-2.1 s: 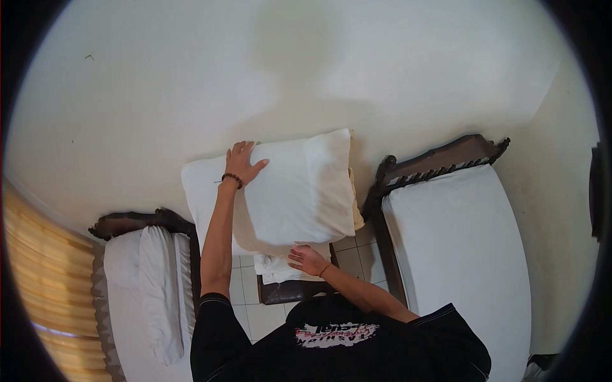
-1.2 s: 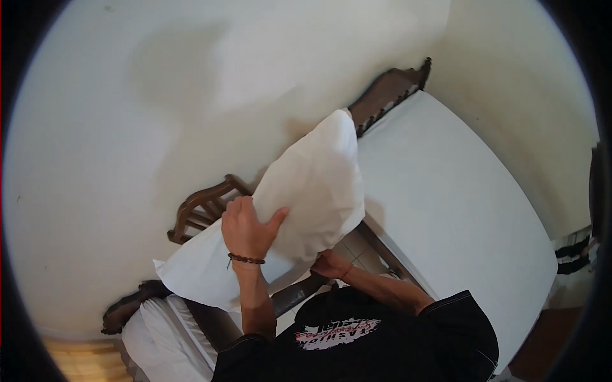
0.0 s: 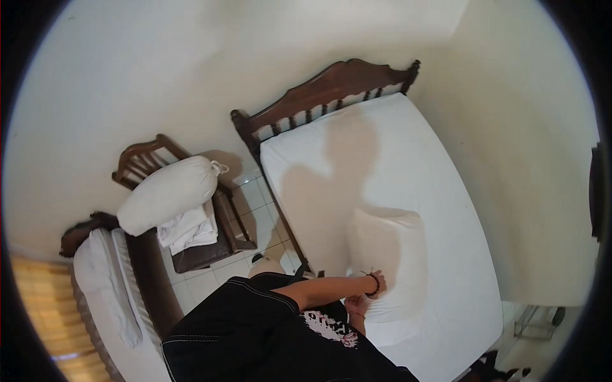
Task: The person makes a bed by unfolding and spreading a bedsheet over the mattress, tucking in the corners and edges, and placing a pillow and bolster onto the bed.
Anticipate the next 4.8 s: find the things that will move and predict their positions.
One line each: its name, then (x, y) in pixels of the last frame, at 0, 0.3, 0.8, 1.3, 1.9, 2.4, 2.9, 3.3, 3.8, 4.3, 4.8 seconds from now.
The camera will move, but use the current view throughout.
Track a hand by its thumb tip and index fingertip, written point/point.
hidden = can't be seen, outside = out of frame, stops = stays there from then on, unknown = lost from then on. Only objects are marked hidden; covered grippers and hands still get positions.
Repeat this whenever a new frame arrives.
white rectangular pillow: (390, 272) (380, 251) (380, 251) (380, 251) (380, 251) (380, 251) (380, 251) (380, 251) (399, 265) (399, 266) (460, 232)
white cylindrical bolster: (168, 195) (168, 195) (168, 195) (169, 198) (162, 198) (219, 193) (321, 230) (320, 230) (326, 228) (328, 230) (360, 257)
left hand: (375, 296)/(380, 289) (347, 268)/(348, 260) (222, 232)/(222, 227) (136, 215)/(148, 220) (124, 202)/(128, 205) (181, 190)/(184, 192) (317, 209)/(311, 210) (320, 204)/(309, 196) (347, 216)/(338, 203) (331, 233)/(320, 230) (369, 282)/(364, 279)
right hand: (363, 295)/(360, 292) (354, 278)/(351, 277) (282, 213)/(280, 213) (193, 178)/(203, 173) (207, 174)/(209, 177) (307, 250)/(305, 256) (353, 313)/(350, 315) (388, 314)/(389, 318) (396, 293)/(415, 302) (410, 281)/(414, 286) (483, 263)/(483, 267)

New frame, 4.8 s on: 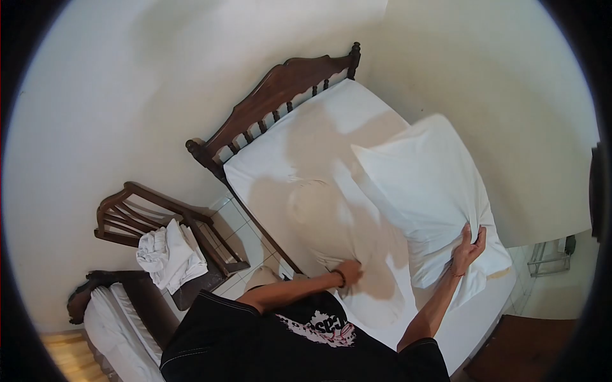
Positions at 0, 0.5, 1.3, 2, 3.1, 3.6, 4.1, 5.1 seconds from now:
white rectangular pillow: (432, 201) (335, 201) (274, 139) (283, 145) stops
white cylindrical bolster: (346, 250) (377, 277) (377, 277) (377, 277) (377, 277) (372, 239) (384, 130) (370, 119)
left hand: (360, 273)/(354, 270) (243, 207)/(266, 209) (256, 183)/(255, 184) (240, 159)/(237, 162) (335, 227)/(330, 232) (364, 226)/(354, 228) (372, 112)/(369, 118) (341, 109)/(334, 106)
right hand: (468, 225)/(468, 229) (397, 202)/(406, 197) (293, 123)/(291, 115) (297, 151)/(316, 157) (362, 286)/(375, 279) (392, 287)/(401, 279) (423, 176)/(427, 163) (385, 146)/(391, 131)

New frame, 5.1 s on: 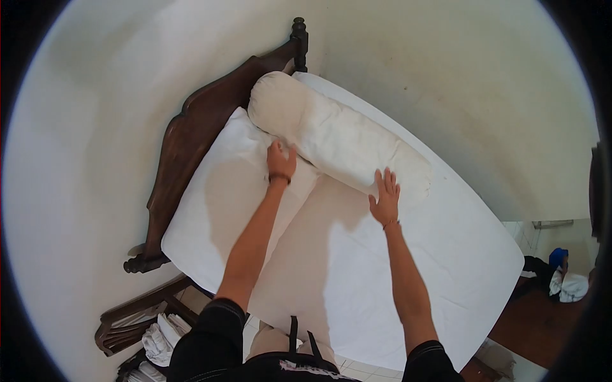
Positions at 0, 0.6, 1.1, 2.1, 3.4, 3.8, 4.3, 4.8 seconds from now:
left hand: (293, 152)/(281, 148) (225, 285)/(196, 275) (225, 269)/(197, 253) (237, 289)/(220, 273) outside/(258, 373) outside/(253, 380) outside outside
right hand: (372, 198)/(379, 174) (301, 311)/(303, 295) (231, 263)/(227, 238) (291, 339)/(296, 329) (281, 379)/(280, 371) outside/(272, 381) outside outside

